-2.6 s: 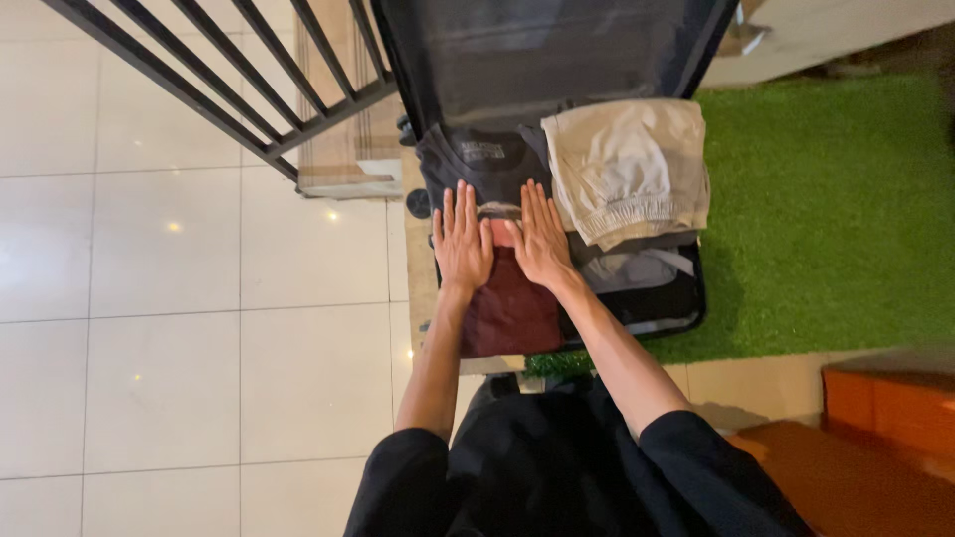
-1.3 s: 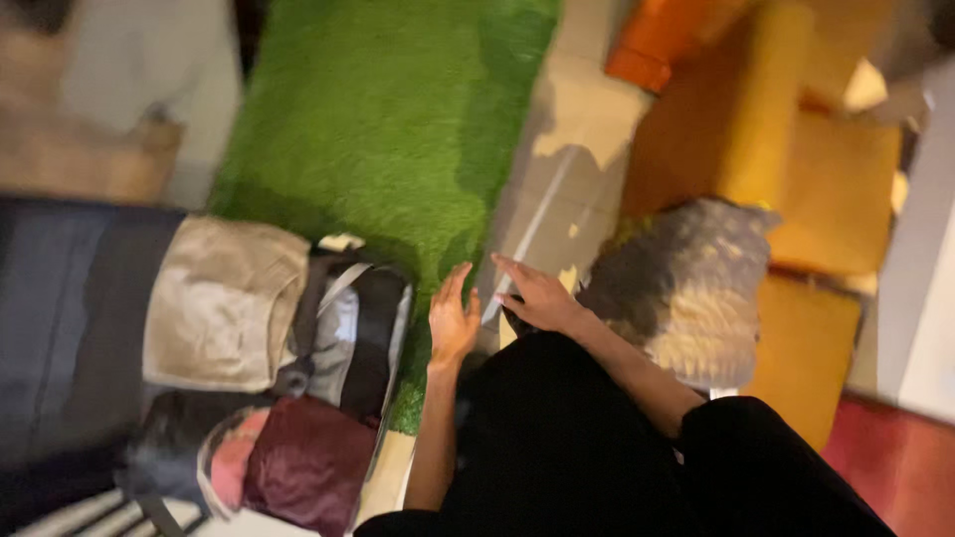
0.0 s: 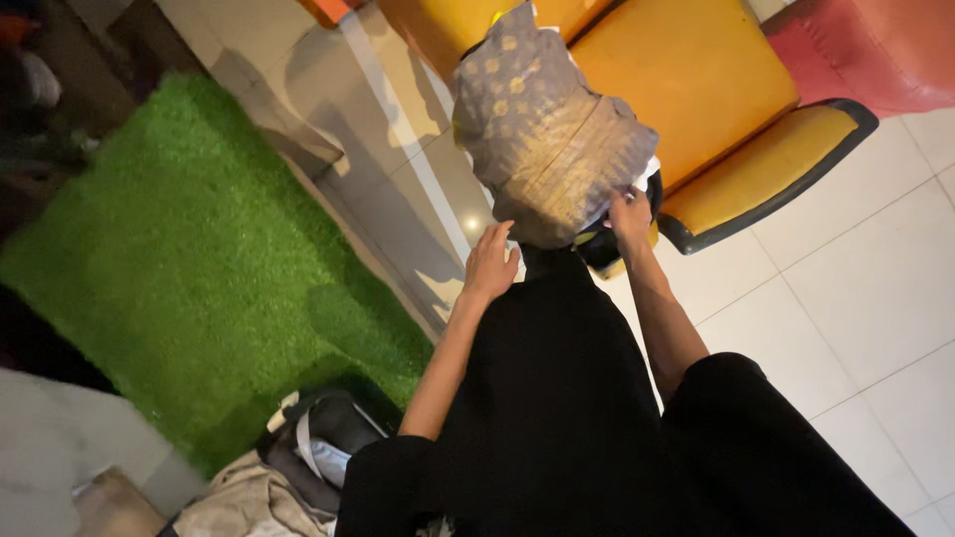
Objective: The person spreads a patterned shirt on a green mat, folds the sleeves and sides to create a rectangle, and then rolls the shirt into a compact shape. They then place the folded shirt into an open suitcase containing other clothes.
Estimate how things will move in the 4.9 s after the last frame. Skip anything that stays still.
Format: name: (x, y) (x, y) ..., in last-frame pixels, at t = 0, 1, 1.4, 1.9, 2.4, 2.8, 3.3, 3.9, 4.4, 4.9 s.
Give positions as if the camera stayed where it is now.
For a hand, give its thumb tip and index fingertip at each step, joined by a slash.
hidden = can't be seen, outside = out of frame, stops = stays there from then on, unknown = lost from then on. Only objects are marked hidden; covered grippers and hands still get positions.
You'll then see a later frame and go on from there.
gray shirt with gold pattern: (549, 131) (448, 161) (494, 249) (548, 356) (521, 286) (472, 132) (487, 109) (470, 153) (466, 158) (464, 174)
left hand: (515, 249)/(510, 221) (454, 250)/(452, 215) (433, 287)/(435, 248) (500, 353)/(531, 326) (422, 315)/(419, 295) (409, 261)/(418, 240) (487, 275)/(441, 294) (501, 230)/(474, 231) (515, 266)/(495, 266) (497, 262)/(485, 270)
right hand: (611, 191)/(626, 187) (489, 266)/(488, 248) (536, 246)/(534, 185) (580, 320)/(570, 264) (598, 211)/(572, 207) (520, 107)/(509, 97) (465, 183)/(453, 168) (584, 171)/(544, 139) (556, 110)/(569, 79) (555, 102)/(562, 95)

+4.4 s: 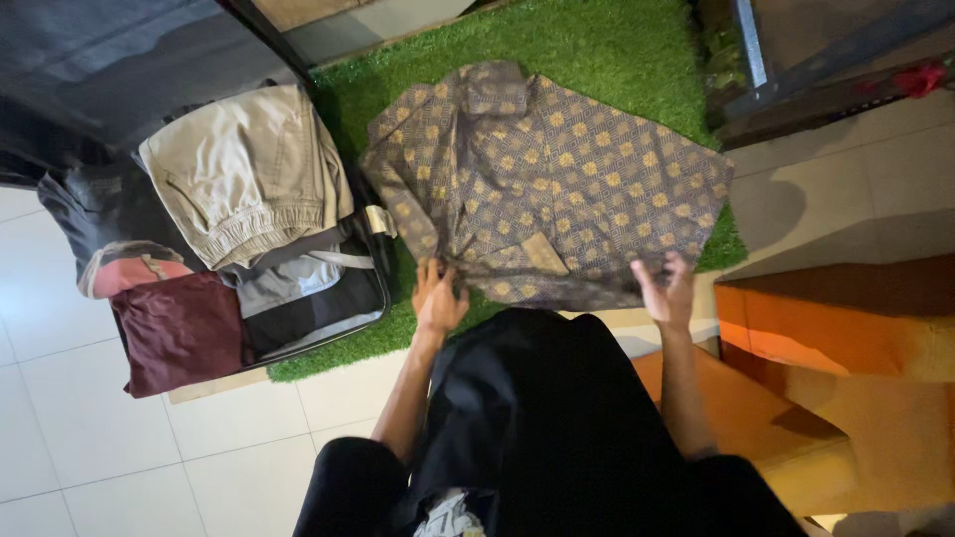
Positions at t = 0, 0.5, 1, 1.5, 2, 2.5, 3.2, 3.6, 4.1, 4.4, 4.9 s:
gray shirt with gold pattern: (549, 191) (534, 193) (521, 180) (530, 183) (528, 190) (534, 192) (535, 206) (532, 199) (543, 176) (536, 176) (547, 188)
left hand: (463, 291)/(455, 270) (458, 274)/(447, 260) (468, 290)/(458, 301) (504, 280)/(467, 242) (444, 321)/(447, 304) (437, 355)/(423, 325) (449, 330)/(428, 307) (476, 281)/(451, 244) (481, 270)/(450, 233) (479, 269)/(439, 244) (465, 295)/(426, 307)
right hand: (634, 262)/(674, 253) (647, 245)/(658, 245) (684, 184)/(727, 161) (568, 273)/(608, 227) (565, 277)/(608, 231) (553, 275)/(581, 256) (686, 171)/(657, 155) (671, 123)/(660, 124) outside (628, 29)/(632, 30) (621, 206)/(636, 168)

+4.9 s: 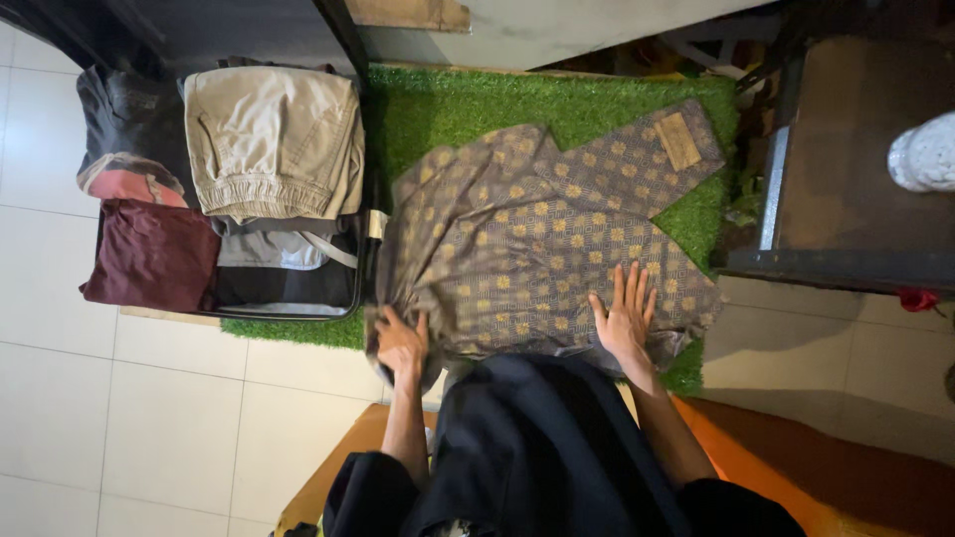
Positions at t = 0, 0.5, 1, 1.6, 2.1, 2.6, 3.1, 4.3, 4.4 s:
gray shirt with gold pattern: (537, 251) (537, 252) (530, 237) (529, 222) (527, 214) (519, 223) (520, 206) (544, 223) (544, 222)
left hand: (425, 315)/(385, 310) (447, 299)/(408, 267) (446, 254)/(422, 233) (447, 248)/(420, 226) (446, 250)/(421, 227) (446, 253)/(420, 230) (445, 250)/(420, 229) (413, 141)/(394, 127) (427, 151)/(392, 131)
right hand: (595, 295)/(623, 266) (594, 283)/(627, 257) (634, 178)/(652, 159) (652, 136)/(669, 129) (700, 103)/(720, 79) (543, 166)/(549, 122) (571, 148)/(595, 87) (691, 276)/(709, 268) (693, 276)/(723, 264)

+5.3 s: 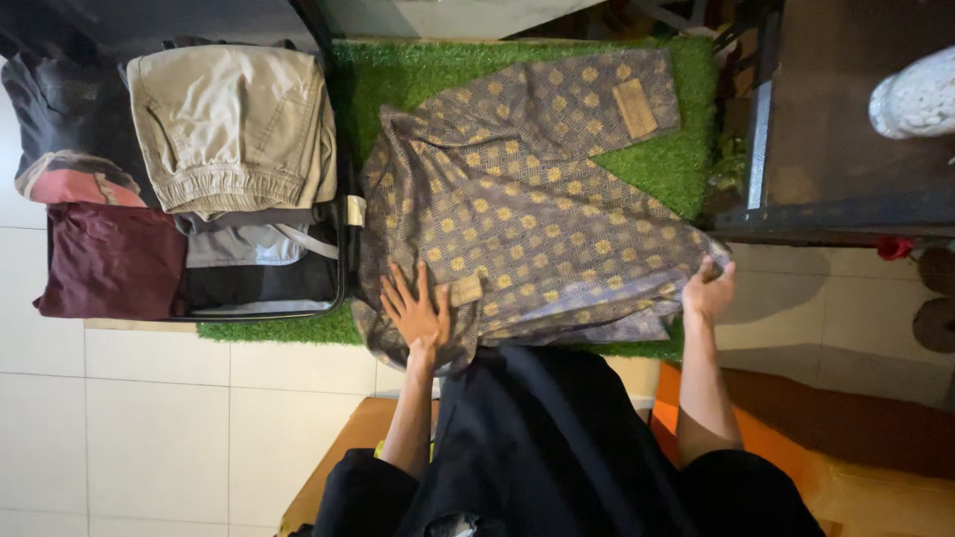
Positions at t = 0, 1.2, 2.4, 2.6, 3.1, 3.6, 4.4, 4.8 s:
gray shirt with gold pattern: (522, 221) (539, 236) (547, 245) (545, 248) (546, 253) (548, 248) (537, 250) (524, 243)
left hand: (443, 289)/(419, 262) (432, 317)/(414, 284) (428, 362)/(410, 342) (422, 342)/(391, 337) (382, 325)/(368, 324) (409, 339)/(389, 308) (406, 323)/(371, 294) (418, 285)/(390, 249)
right hand: (704, 247)/(730, 256) (704, 324)/(715, 323) (497, 355)/(525, 314) (505, 337)/(521, 323) (561, 345)/(591, 331) (588, 324)/(612, 317) (606, 325)/(651, 311) (616, 235)/(663, 212)

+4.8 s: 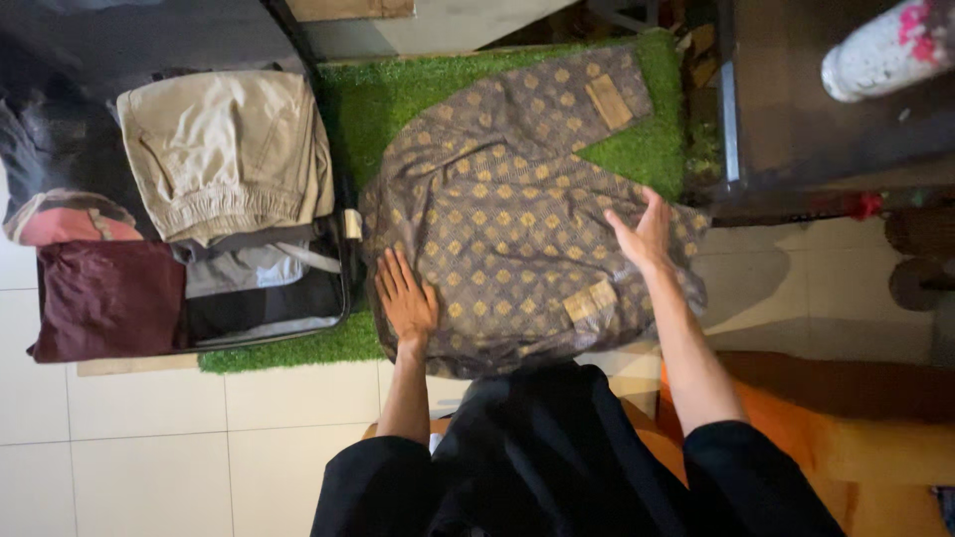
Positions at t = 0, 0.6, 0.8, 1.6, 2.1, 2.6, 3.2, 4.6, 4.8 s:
gray shirt with gold pattern: (522, 231) (518, 204) (512, 200) (510, 202) (528, 219) (525, 225) (524, 217) (544, 220) (541, 230)
left hand: (425, 283)/(395, 251) (423, 270)/(394, 239) (423, 269)/(393, 238) (431, 268)/(391, 248) (421, 175)/(385, 150) (405, 163)/(371, 142) (444, 227)/(426, 197) stops
right hand: (608, 214)/(649, 187) (574, 139)/(604, 96) (610, 90)/(645, 57) (559, 173)/(589, 134) (572, 291)/(613, 239) (582, 303)/(620, 266) (677, 224)/(679, 225) (701, 331)/(705, 335) (696, 355)/(693, 362)

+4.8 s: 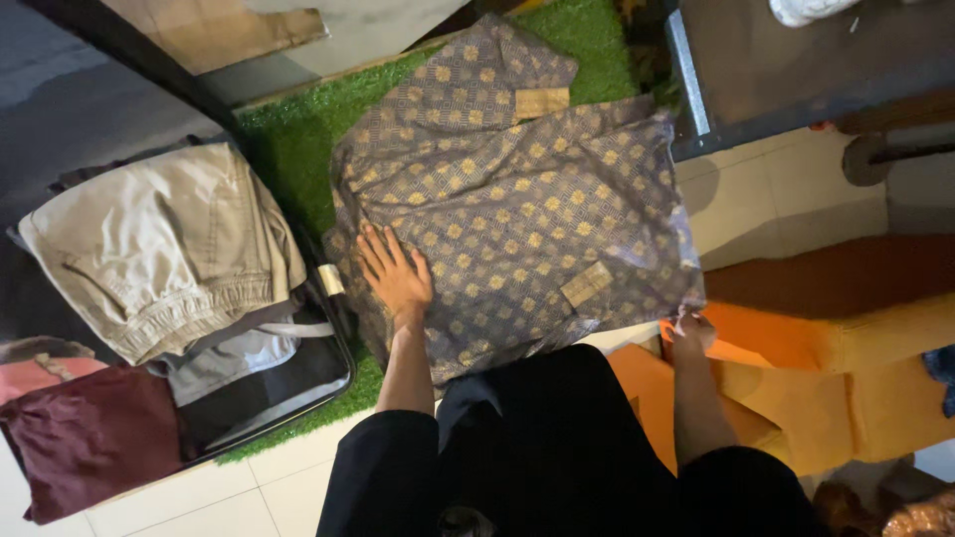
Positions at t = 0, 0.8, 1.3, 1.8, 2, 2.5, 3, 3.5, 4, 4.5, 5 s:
gray shirt with gold pattern: (510, 221) (509, 212) (505, 205) (518, 185) (514, 183) (504, 183) (503, 179) (486, 179) (497, 164) (504, 180) (516, 199)
left hand: (414, 251)/(383, 226) (395, 250)/(347, 238) (377, 197)/(338, 184) (413, 117)/(364, 81) (378, 104)/(364, 96) (441, 149)/(409, 112) (441, 211)/(421, 181) (436, 218)/(416, 186) (433, 220)/(408, 186) (428, 221)/(412, 183) (413, 388)/(397, 362)
right hand: (682, 300)/(680, 307) (594, 269)/(627, 249) (591, 263)/(625, 242) (594, 248)/(631, 227) (595, 246)/(631, 223) (594, 252)/(631, 232) (618, 109)/(621, 89) (587, 102)/(584, 76) (560, 131)/(591, 80) (581, 278)/(604, 259) (590, 273)/(601, 265)

